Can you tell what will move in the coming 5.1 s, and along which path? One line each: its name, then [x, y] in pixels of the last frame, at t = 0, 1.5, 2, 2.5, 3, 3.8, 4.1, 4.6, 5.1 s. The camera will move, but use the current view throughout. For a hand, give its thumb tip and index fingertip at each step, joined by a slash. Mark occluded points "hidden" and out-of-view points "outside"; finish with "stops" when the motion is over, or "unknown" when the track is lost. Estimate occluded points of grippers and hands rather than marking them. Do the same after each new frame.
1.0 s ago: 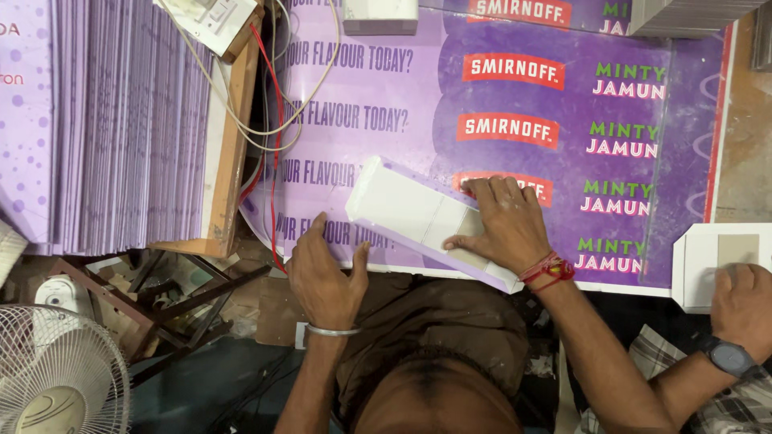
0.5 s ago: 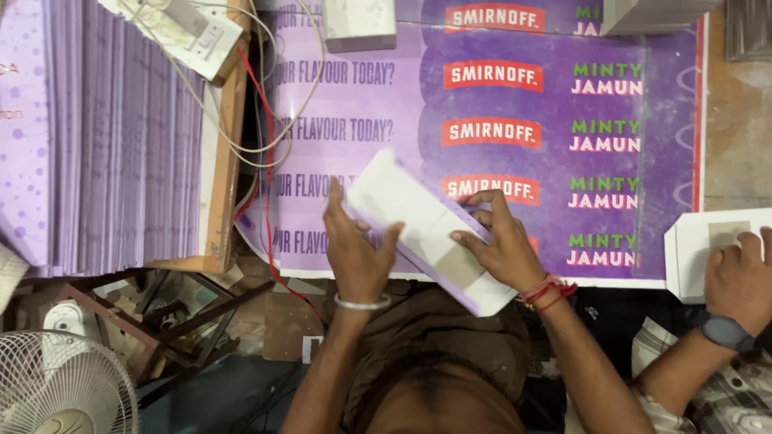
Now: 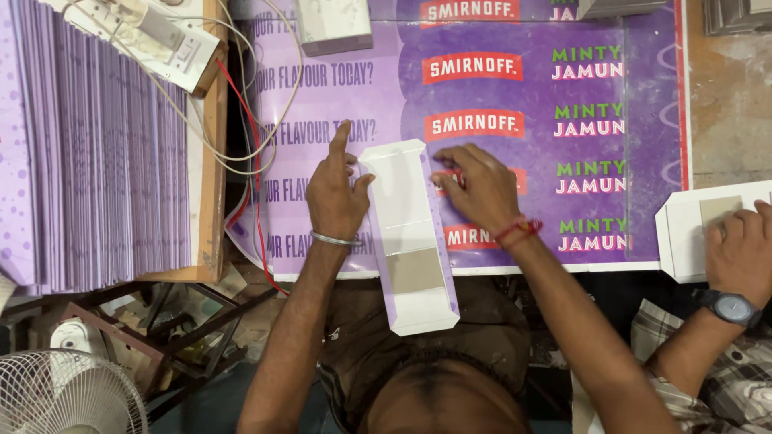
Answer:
white cardboard box cover with purple edges: [408, 236] [401, 232] [400, 229] [400, 231] [398, 228] [396, 233] [397, 237] [396, 243] [410, 201]
left hand: [372, 180]/[342, 122] [363, 173]/[336, 116] [363, 173]/[344, 105] [374, 181]/[341, 128] [372, 188]/[366, 150] [375, 182]/[362, 166] [426, 211]/[392, 145] [388, 282]/[348, 255] [389, 201]/[413, 161]
right hand: [433, 177]/[441, 157] [423, 168]/[430, 142] [422, 169]/[426, 146] [421, 169]/[424, 123] [425, 174]/[412, 137] [421, 183]/[416, 171] [425, 190]/[419, 162] [422, 192]/[428, 153] [480, 241]/[492, 225]

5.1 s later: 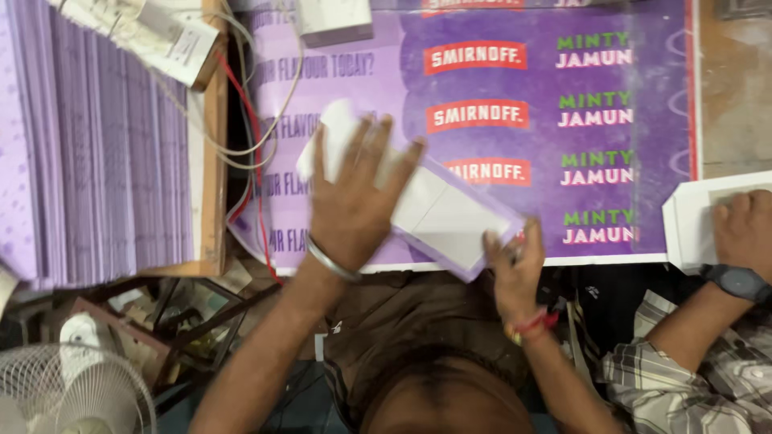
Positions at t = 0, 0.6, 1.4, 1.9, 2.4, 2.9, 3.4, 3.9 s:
white cardboard box cover with purple edges: [413, 197] [428, 208] [428, 210] [425, 213] [425, 212] [432, 229] [430, 229] [433, 235]
left hand: [391, 197]/[414, 156] [421, 230]/[407, 192] [411, 236]/[391, 239] [403, 157]/[396, 101] [404, 160]/[392, 97] [401, 172]/[404, 149] [397, 175]/[392, 159] [409, 205]/[364, 166]
right hand: [485, 234]/[497, 218] [456, 173]/[469, 148] [428, 200]/[434, 154] [462, 163]/[489, 131] [456, 163]/[473, 132] [448, 182]/[446, 142] [435, 173]/[430, 152] [439, 168]/[436, 158]

